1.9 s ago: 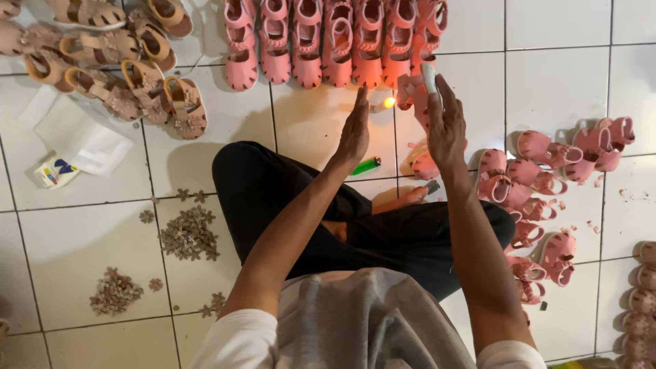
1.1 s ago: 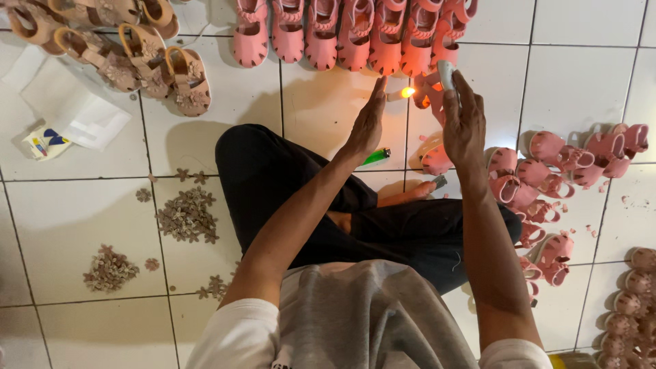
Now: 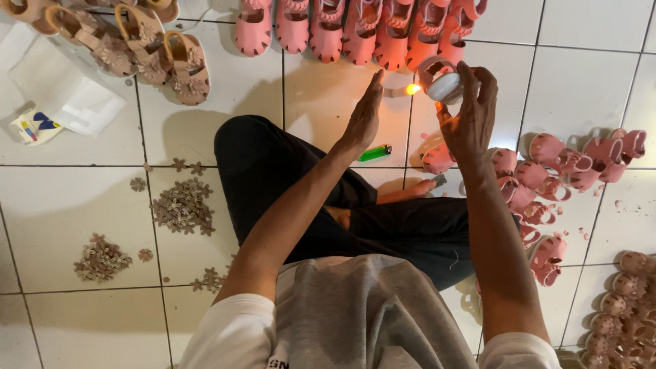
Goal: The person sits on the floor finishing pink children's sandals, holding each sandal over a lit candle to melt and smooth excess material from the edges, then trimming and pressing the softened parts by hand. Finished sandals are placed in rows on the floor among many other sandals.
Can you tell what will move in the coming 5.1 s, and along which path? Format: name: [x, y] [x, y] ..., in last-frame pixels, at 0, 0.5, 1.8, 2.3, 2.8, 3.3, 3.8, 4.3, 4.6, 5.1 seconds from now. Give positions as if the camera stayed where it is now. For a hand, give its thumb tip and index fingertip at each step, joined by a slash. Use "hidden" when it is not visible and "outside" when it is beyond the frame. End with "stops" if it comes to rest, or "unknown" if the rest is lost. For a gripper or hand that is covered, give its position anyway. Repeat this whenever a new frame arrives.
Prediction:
pink child's sandal with white sole: [443, 82] [431, 107] [463, 169] [449, 163] [442, 167] [442, 182] [491, 185] [505, 188] [502, 189] [471, 176]
left hand: [381, 80]/[385, 62] [408, 131]/[406, 105] [570, 198]/[551, 164] [547, 177]/[528, 160] [525, 159]/[510, 164] [529, 153]/[541, 165] [618, 223]/[610, 147] [613, 241]/[615, 155] [607, 234]/[611, 155] [559, 164]/[568, 148]
right hand: [440, 106]/[461, 63] [419, 147]/[464, 103] [623, 173]/[605, 179] [605, 177]/[584, 152] [596, 189]/[574, 180] [586, 204]/[595, 172] [545, 196]/[575, 177] [558, 199]/[565, 181] [543, 196]/[561, 178] [569, 177]/[547, 174]

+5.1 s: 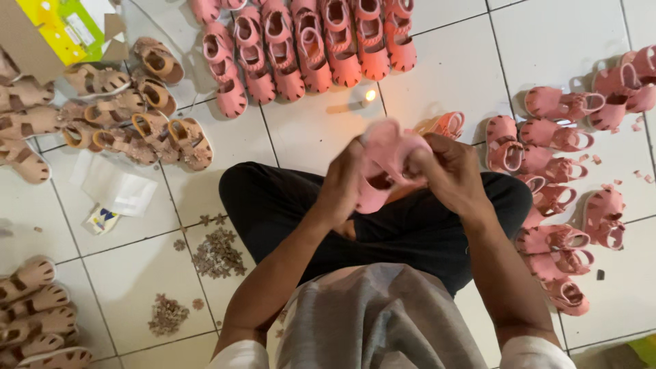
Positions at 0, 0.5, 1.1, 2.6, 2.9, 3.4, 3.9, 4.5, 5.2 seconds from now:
pink child's sandal with white sole: [387, 164] [347, 179] [356, 198] [300, 135] stops
pink child's sandal with white sole: [443, 127] [443, 127] [443, 127] [388, 174] [412, 130] [373, 85] [374, 90] [372, 89] [368, 82]
left hand: [353, 148]/[388, 130] [328, 162]/[369, 159] [352, 165]/[389, 195] [365, 147]/[383, 160] [345, 114]/[348, 99] [329, 86]/[331, 65] [326, 90]/[331, 71] [327, 91]/[331, 72] [322, 90]/[325, 69]
right hand: [420, 147]/[411, 149] [378, 215]/[381, 177] [395, 201]/[379, 186] [399, 171]/[400, 147] [424, 125]/[429, 102] [382, 76]/[391, 57] [384, 77]/[393, 62] [379, 76]/[393, 62] [380, 104]/[377, 63]

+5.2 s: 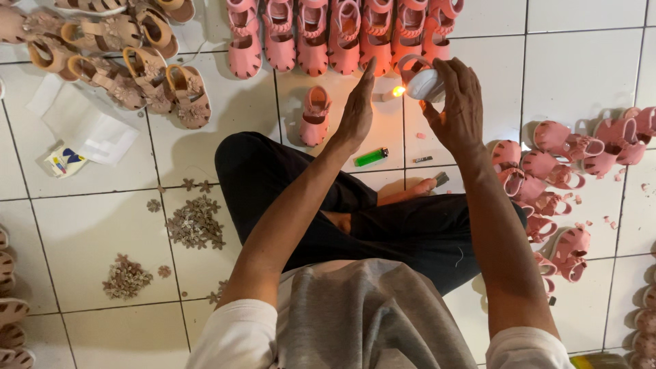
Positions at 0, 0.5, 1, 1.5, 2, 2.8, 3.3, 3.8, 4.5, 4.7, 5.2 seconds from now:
pink child's sandal with white sole: [422, 80] [419, 83] [418, 136] [431, 157] [431, 193] [461, 170] [473, 182] [483, 185] [479, 174] [474, 168] [449, 174]
left hand: [370, 76]/[375, 53] [371, 76]/[374, 54] [419, 167]/[419, 130] [430, 177]/[424, 163] [405, 146]/[449, 170] [456, 211]/[457, 138] [471, 228]/[481, 144] [480, 234]/[501, 146] [482, 214]/[496, 144] [476, 203]/[486, 136] [456, 182]/[462, 139]
right hand: [423, 105]/[437, 62] [428, 103]/[432, 62] [447, 149]/[470, 125] [467, 153]/[454, 157] [483, 180]/[466, 177] [480, 168]/[485, 138] [463, 178]/[483, 162] [483, 182]/[495, 157] [458, 177]/[478, 160] [469, 177]/[477, 151] [461, 157]/[454, 155]

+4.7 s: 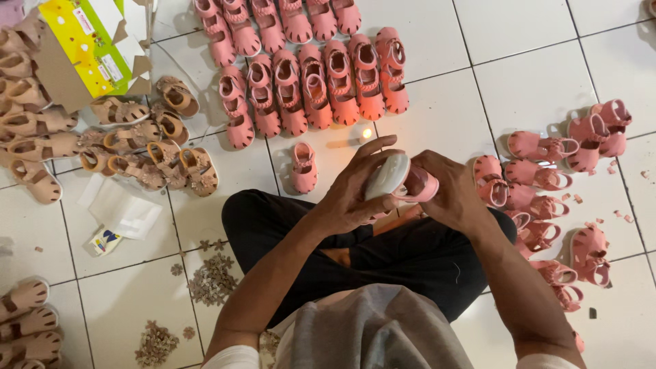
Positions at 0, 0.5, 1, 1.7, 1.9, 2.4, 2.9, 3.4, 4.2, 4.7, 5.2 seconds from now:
pink child's sandal with white sole: [304, 168] [304, 168] [304, 168] [304, 168] [304, 168] [306, 162] [315, 181] [330, 195] [336, 147] outside outside
pink child's sandal with white sole: [402, 180] [392, 192] [356, 190] [361, 196] [369, 202] [384, 194] [380, 202] [377, 211] [346, 195] [380, 11] outside
left hand: [394, 206]/[399, 154] [384, 194]/[393, 160] [335, 160]/[382, 161] [336, 175]/[374, 177] [347, 179]/[372, 183] [316, 168]/[296, 151] [286, 159]/[304, 163] [314, 163]/[326, 173] [312, 147]/[331, 139] [334, 161]/[339, 137] [329, 151]/[335, 126]
right hand: [409, 190]/[409, 167] [405, 176]/[402, 176] [414, 199]/[384, 169] [402, 187]/[400, 177] [396, 203]/[381, 201] [401, 202]/[393, 182] [409, 187]/[385, 190] [403, 191]/[381, 194] [344, 197]/[356, 151] [379, 27]/[396, 2] outside

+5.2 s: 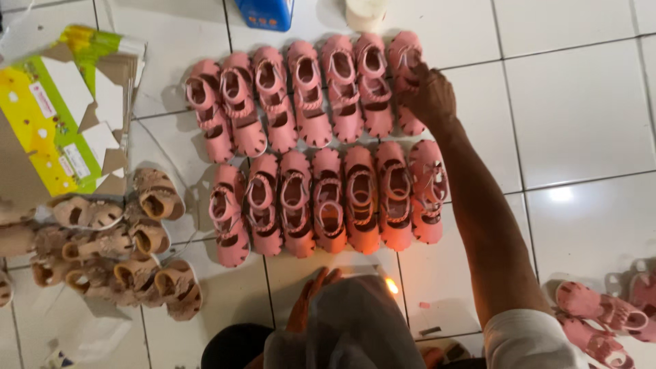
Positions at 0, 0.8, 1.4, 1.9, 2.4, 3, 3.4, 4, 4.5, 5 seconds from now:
pink child's sandal with white sole: [406, 64] [402, 217] hidden hidden hidden hidden hidden hidden hidden hidden
pink child's sandal with white sole: [410, 109] [409, 247] hidden hidden hidden hidden hidden hidden hidden hidden
pink child's sandal with loose strap: [528, 348] [528, 348] [515, 362] [503, 360] [471, 359] outside stops
pink child's sandal with braided strap: [600, 305] [600, 305] [600, 305] [600, 305] [600, 305] [571, 305] [519, 328] outside outside outside
left hand: [335, 302]/[346, 276] outside outside unknown
right hand: [395, 82]/[408, 45] outside outside outside [465, 356]/[473, 360] [604, 344]/[622, 343] outside outside outside outside

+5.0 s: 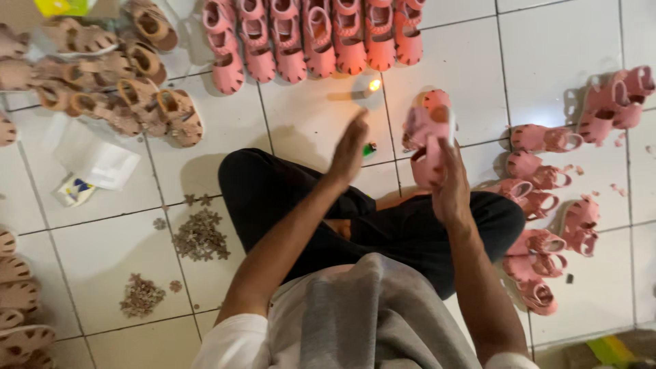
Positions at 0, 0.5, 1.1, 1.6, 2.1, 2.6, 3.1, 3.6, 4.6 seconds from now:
pink child's sandal with braided strap: [430, 144] [401, 69] [401, 80] [401, 84] [396, 69] [394, 70] [388, 119] [395, 152] [410, 171]
left hand: [365, 123]/[366, 108] [348, 67]/[350, 47] [353, 77]/[359, 58] [353, 78]/[360, 60] [349, 75]/[353, 58] [348, 76]/[353, 61] [385, 142]/[387, 131] [399, 168]/[395, 149] [395, 207]/[401, 144]
right hand: [444, 165]/[448, 134] [415, 59]/[422, 44] [413, 69]/[420, 56] [412, 75]/[424, 60] [402, 92]/[413, 53] [404, 93]/[410, 55] [392, 133]/[422, 94] [417, 138]/[406, 138] [429, 172]/[433, 144]

